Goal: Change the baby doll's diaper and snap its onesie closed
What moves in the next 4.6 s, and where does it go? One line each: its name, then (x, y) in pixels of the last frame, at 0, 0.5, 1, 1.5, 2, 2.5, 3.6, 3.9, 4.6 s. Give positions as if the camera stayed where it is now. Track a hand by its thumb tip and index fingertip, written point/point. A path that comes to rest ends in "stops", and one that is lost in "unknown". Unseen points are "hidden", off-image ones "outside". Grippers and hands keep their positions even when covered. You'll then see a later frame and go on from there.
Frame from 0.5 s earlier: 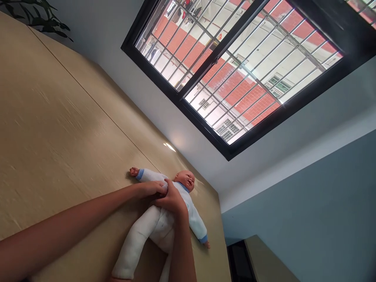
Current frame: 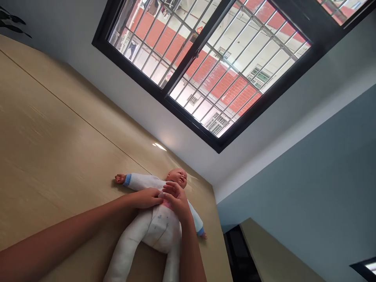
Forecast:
right hand: (164, 194)/(166, 185) (167, 198)/(166, 196) (168, 203)/(166, 197) (169, 203)/(167, 199) (169, 203)/(166, 200) (168, 202)/(165, 201) (167, 201)/(164, 201) (167, 201)/(164, 201) (163, 199)/(163, 205)

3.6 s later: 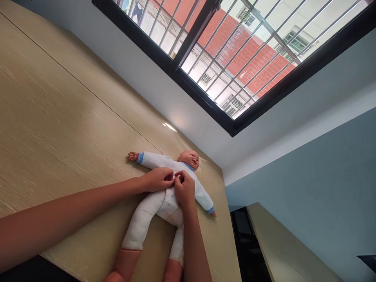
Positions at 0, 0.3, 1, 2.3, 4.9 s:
white printed diaper: (169, 200) (169, 199) (169, 198) (176, 194) hidden
left hand: (173, 181)/(168, 182) (173, 182)/(168, 182) (171, 177)/(166, 180) (173, 182)/(163, 184) (175, 189)/(173, 175)
right hand: (178, 179)/(174, 178) (177, 178)/(174, 178) (174, 176)/(174, 182) (188, 191)/(191, 198) unknown

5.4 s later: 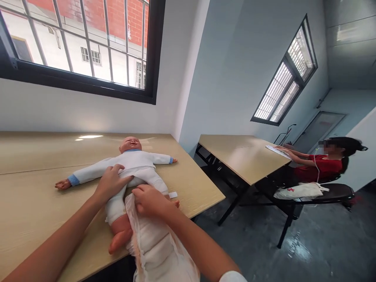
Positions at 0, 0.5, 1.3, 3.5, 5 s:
baby doll in white onesie: (132, 169) (132, 169) (132, 169) (135, 161) (131, 151)
white printed diaper: hidden (153, 247) (232, 265) (173, 225) (143, 221)
left hand: (132, 175)/(125, 169) (132, 176)/(126, 169) (131, 184)/(127, 175) (147, 174)/(146, 171) (136, 153)/(132, 145)

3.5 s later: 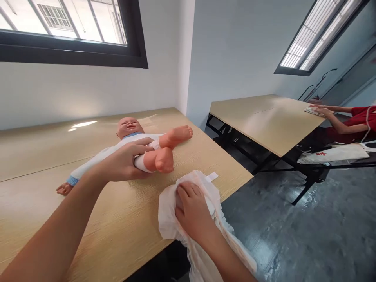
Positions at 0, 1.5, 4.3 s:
baby doll in white onesie: (135, 150) (125, 139) (132, 158)
white printed diaper: (197, 219) (162, 211) (155, 202)
left hand: (152, 169)/(151, 164) (129, 143)/(121, 133) (131, 214)/(126, 209)
right hand: (181, 204)/(175, 192) (127, 192)/(130, 177) (189, 184)/(174, 177)

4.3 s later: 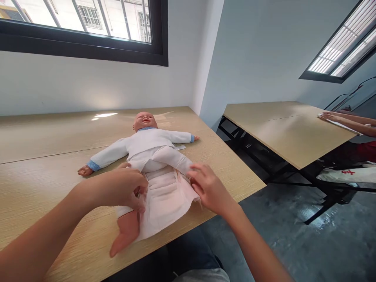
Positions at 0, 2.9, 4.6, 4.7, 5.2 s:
white printed diaper: (164, 196) (152, 162) (146, 149) stops
left hand: (142, 204)/(138, 198) (138, 177)/(143, 163) (159, 151)/(168, 148) (160, 153)/(167, 148) (165, 153)/(169, 150)
right hand: (198, 184)/(184, 175) (168, 172)/(166, 175) (160, 145)/(161, 145) (165, 142)/(165, 144) (173, 157)/(176, 154)

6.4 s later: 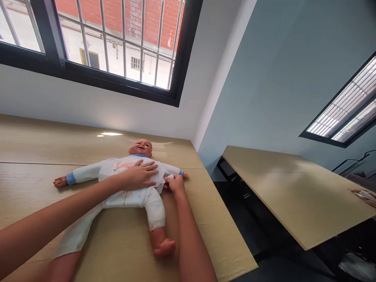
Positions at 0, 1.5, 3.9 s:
white printed diaper: (129, 182) (127, 187) (122, 189)
left hand: (155, 182)/(161, 174) (149, 185)/(156, 175) (111, 188)/(108, 186)
right hand: (164, 177)/(167, 179) (153, 170)/(158, 173) (117, 170)/(119, 175)

